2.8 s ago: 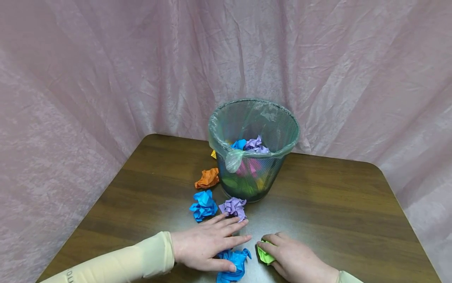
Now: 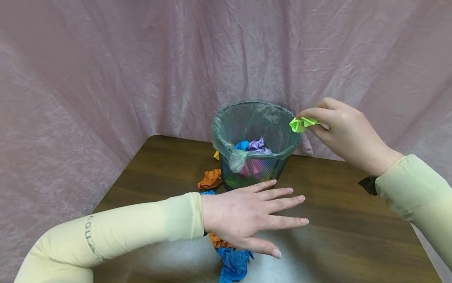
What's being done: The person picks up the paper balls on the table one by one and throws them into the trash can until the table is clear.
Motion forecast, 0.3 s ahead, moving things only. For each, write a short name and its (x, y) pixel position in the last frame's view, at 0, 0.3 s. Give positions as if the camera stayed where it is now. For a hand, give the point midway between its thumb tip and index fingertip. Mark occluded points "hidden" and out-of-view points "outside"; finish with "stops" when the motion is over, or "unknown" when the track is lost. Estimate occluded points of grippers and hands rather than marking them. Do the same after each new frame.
green crumpled paper ball: (302, 124) (288, 117)
left hand: (289, 236) (291, 222)
right hand: (302, 122) (287, 115)

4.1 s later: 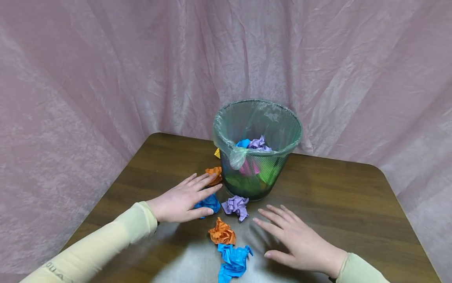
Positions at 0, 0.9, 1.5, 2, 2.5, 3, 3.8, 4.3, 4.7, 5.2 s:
blue crumpled paper ball: (234, 261) (223, 263) (228, 260) (229, 261) (235, 261) (255, 245) (292, 226) (310, 209) (322, 193) (330, 174)
right hand: (257, 236) (219, 278) (222, 278) (223, 281) (231, 271) (252, 249) (288, 226) (312, 209) (321, 196) (330, 178)

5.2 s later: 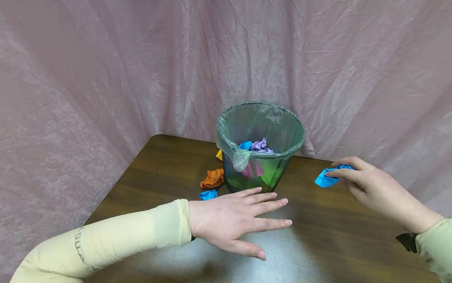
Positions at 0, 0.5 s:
blue crumpled paper ball: (332, 176) (338, 154)
right hand: (333, 180) (338, 158)

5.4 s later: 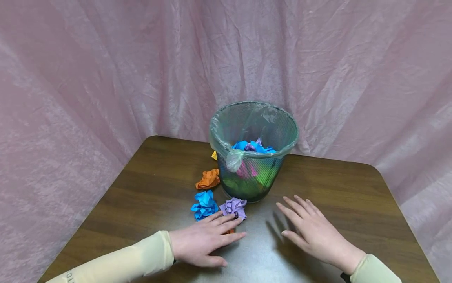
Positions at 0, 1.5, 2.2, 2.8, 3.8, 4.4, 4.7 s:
orange crumpled paper ball: (230, 231) (226, 239) (227, 240) (225, 241) (205, 207) (198, 179) (197, 156)
left hand: (235, 247) (228, 241) (228, 243) (226, 244) (207, 210) (202, 181) (204, 157)
right hand: (278, 217) (249, 253) (251, 252) (251, 252) (251, 239) (272, 215) (285, 196)

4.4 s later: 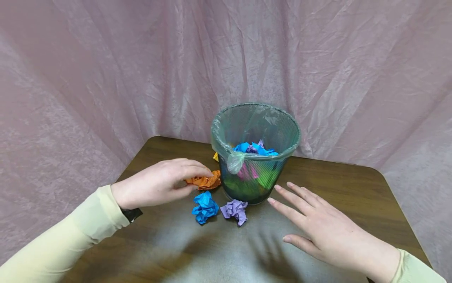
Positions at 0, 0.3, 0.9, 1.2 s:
orange crumpled paper ball: (198, 181) (197, 157) (217, 122) (230, 119)
left hand: (203, 182) (205, 159) (222, 125) (236, 122)
right hand: (273, 218) (286, 200) (297, 156) (291, 146)

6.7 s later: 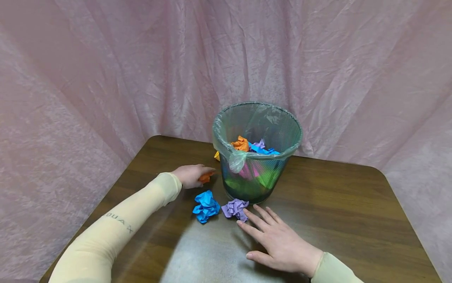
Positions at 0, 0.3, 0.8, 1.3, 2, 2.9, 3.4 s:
orange crumpled paper ball: (206, 177) (202, 178) (201, 178) (199, 178) (193, 172) (187, 150) (181, 132)
left hand: (208, 177) (205, 179) (202, 179) (200, 179) (194, 172) (190, 150) (184, 130)

